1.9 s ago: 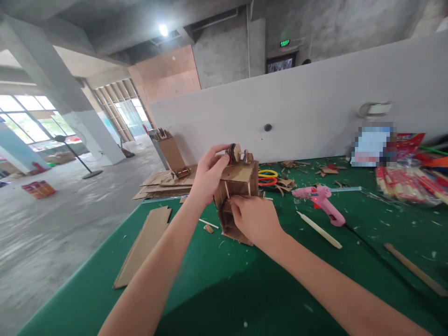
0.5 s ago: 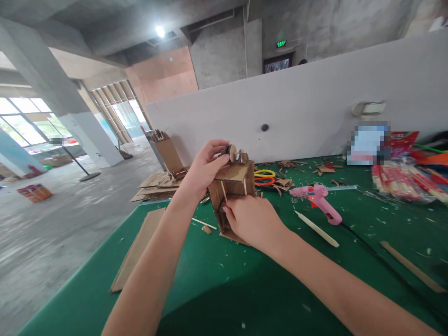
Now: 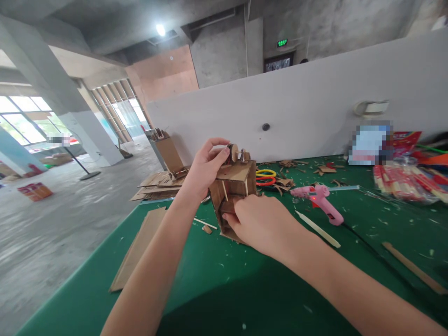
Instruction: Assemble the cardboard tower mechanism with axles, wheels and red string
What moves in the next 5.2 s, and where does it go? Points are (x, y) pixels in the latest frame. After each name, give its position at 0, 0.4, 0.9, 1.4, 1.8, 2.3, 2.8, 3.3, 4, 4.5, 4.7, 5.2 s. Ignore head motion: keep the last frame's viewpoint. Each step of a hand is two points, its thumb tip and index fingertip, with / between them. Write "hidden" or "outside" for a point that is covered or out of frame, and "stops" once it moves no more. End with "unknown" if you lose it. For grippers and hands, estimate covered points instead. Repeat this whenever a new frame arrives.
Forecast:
cardboard tower mechanism: (235, 192) (235, 195) (239, 196) (242, 202) (243, 204) (244, 202) (242, 202) (241, 201) (240, 201) (240, 202) (241, 201) (239, 197)
left hand: (231, 150)/(229, 144) (232, 158)/(232, 143) (242, 169)/(240, 148) (218, 153)/(222, 148) (228, 185)/(233, 162) (223, 180)/(220, 150) (239, 240)/(214, 196) (237, 230)/(215, 198) (241, 228)/(218, 197) (241, 228)/(220, 197) (238, 225)/(223, 198) (223, 208)/(215, 189)
right hand: (231, 213)/(239, 218) (246, 219)/(274, 233) (265, 172)/(253, 172) (252, 178)/(247, 181) (256, 184)/(255, 189) (259, 184)/(261, 189) (256, 189)/(257, 193) (254, 193)/(253, 196) (256, 196)/(254, 202) (259, 199)/(255, 204) (259, 199)/(259, 202) (260, 196)/(248, 182)

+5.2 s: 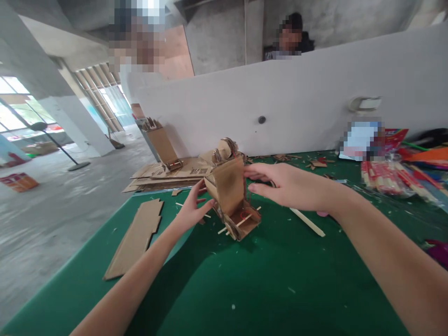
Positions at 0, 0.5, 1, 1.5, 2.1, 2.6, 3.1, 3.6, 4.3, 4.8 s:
cardboard tower mechanism: (230, 189) (235, 184) (240, 181) stops
red string: hidden hidden (253, 206) (247, 225) (246, 234) (248, 239) (251, 232) (253, 218) (253, 233) (252, 223)
left hand: (215, 201)/(208, 182) (239, 225)/(242, 213) (244, 213)/(243, 207) (242, 214)/(251, 208) (244, 215)/(245, 215) (243, 210)/(244, 213) (245, 212)/(250, 213) (244, 214)/(250, 213) (246, 221)/(259, 201) (242, 225)/(244, 217)
right hand: (250, 189)/(240, 175) (262, 212)/(260, 214) (261, 213)/(265, 218) (251, 247)/(254, 253) (255, 260)/(261, 265) (253, 266)/(269, 272) (258, 240)/(277, 254) (253, 228)/(262, 241) (250, 215)/(246, 211) (253, 241)/(259, 250)

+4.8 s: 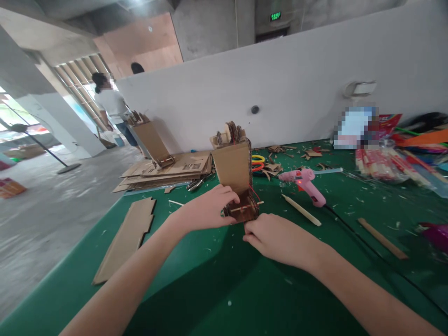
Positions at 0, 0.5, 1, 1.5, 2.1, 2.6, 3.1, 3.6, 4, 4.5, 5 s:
red string: (246, 217) (242, 241) (242, 241) (242, 241) (242, 241) (242, 241) (242, 241) (242, 231) stops
left hand: (237, 219)/(239, 211) (216, 219)/(217, 218) (215, 215)/(218, 215) (216, 213)/(216, 217) (215, 215)/(218, 217) (217, 213)/(218, 218) (218, 214)/(215, 219) (219, 213)/(211, 220) (220, 214)/(213, 221) (220, 214)/(214, 221) (221, 214)/(218, 217)
right hand: (248, 236)/(255, 244) (257, 283)/(262, 289) (248, 229)/(262, 240) (244, 221)/(247, 228) (244, 223)/(248, 228) (243, 225)/(250, 233) (249, 211)/(269, 226) (242, 192)/(245, 199) (241, 198)/(243, 200) (231, 193)/(239, 201) (245, 188)/(251, 188)

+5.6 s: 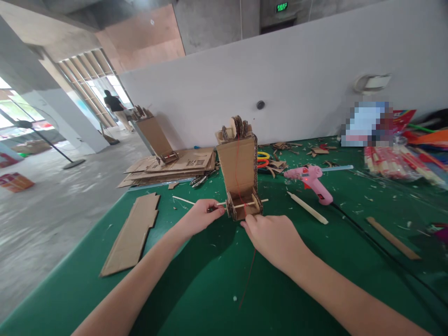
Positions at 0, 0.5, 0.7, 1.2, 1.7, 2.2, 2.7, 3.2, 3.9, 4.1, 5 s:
red string: (252, 257) (251, 253) (253, 252) (253, 253) (251, 258) (245, 235) (245, 233) stops
left hand: (228, 208)/(220, 216) (227, 205)/(221, 197) (227, 207)/(223, 201) (226, 203)/(220, 216) (240, 208)/(238, 205) (237, 205)/(233, 207) (237, 205)/(234, 207) stops
right hand: (248, 222)/(253, 229) (250, 218)/(252, 222) (253, 218)/(254, 220) (251, 218)/(253, 220) (243, 223)/(243, 222) (248, 194)/(252, 200) (249, 190)/(251, 195) (241, 193)/(244, 196) (249, 193)/(251, 198) (253, 197)/(253, 199) (245, 192)/(243, 194)

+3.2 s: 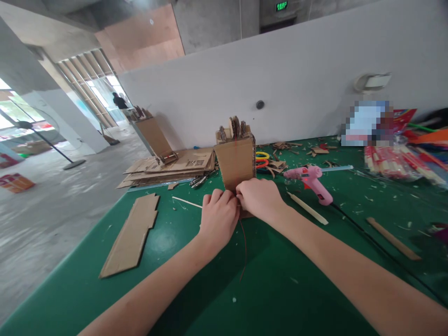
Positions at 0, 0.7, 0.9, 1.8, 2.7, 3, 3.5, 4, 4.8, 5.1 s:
red string: (244, 233) (245, 234) (245, 234) (244, 231) (244, 232) (245, 241) (243, 210) (245, 223) stops
right hand: (240, 193)/(243, 196) (248, 194)/(250, 199) (252, 197)/(252, 200) (244, 192)/(242, 194) (254, 197)/(254, 198) (246, 228)/(246, 227) (253, 227)/(249, 229) (264, 268)/(266, 271) (262, 262)/(263, 269) (265, 273)/(265, 277)

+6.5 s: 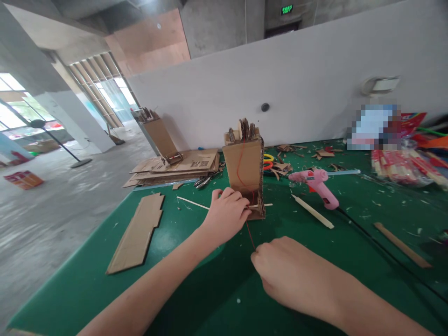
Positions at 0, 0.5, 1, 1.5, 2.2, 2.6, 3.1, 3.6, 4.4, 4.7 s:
red string: (249, 231) (251, 233) (252, 232) (253, 232) (253, 232) (253, 229) (249, 224) (253, 212) (243, 231) (244, 232)
right hand: (273, 272)/(275, 283) (259, 207)/(262, 213) (258, 209)/(256, 208) (257, 207)/(258, 208) (256, 207)/(258, 209) (257, 207)/(257, 208) (255, 208)/(253, 207) (258, 222)/(268, 236) (240, 278)/(254, 285) (245, 288)/(264, 287)

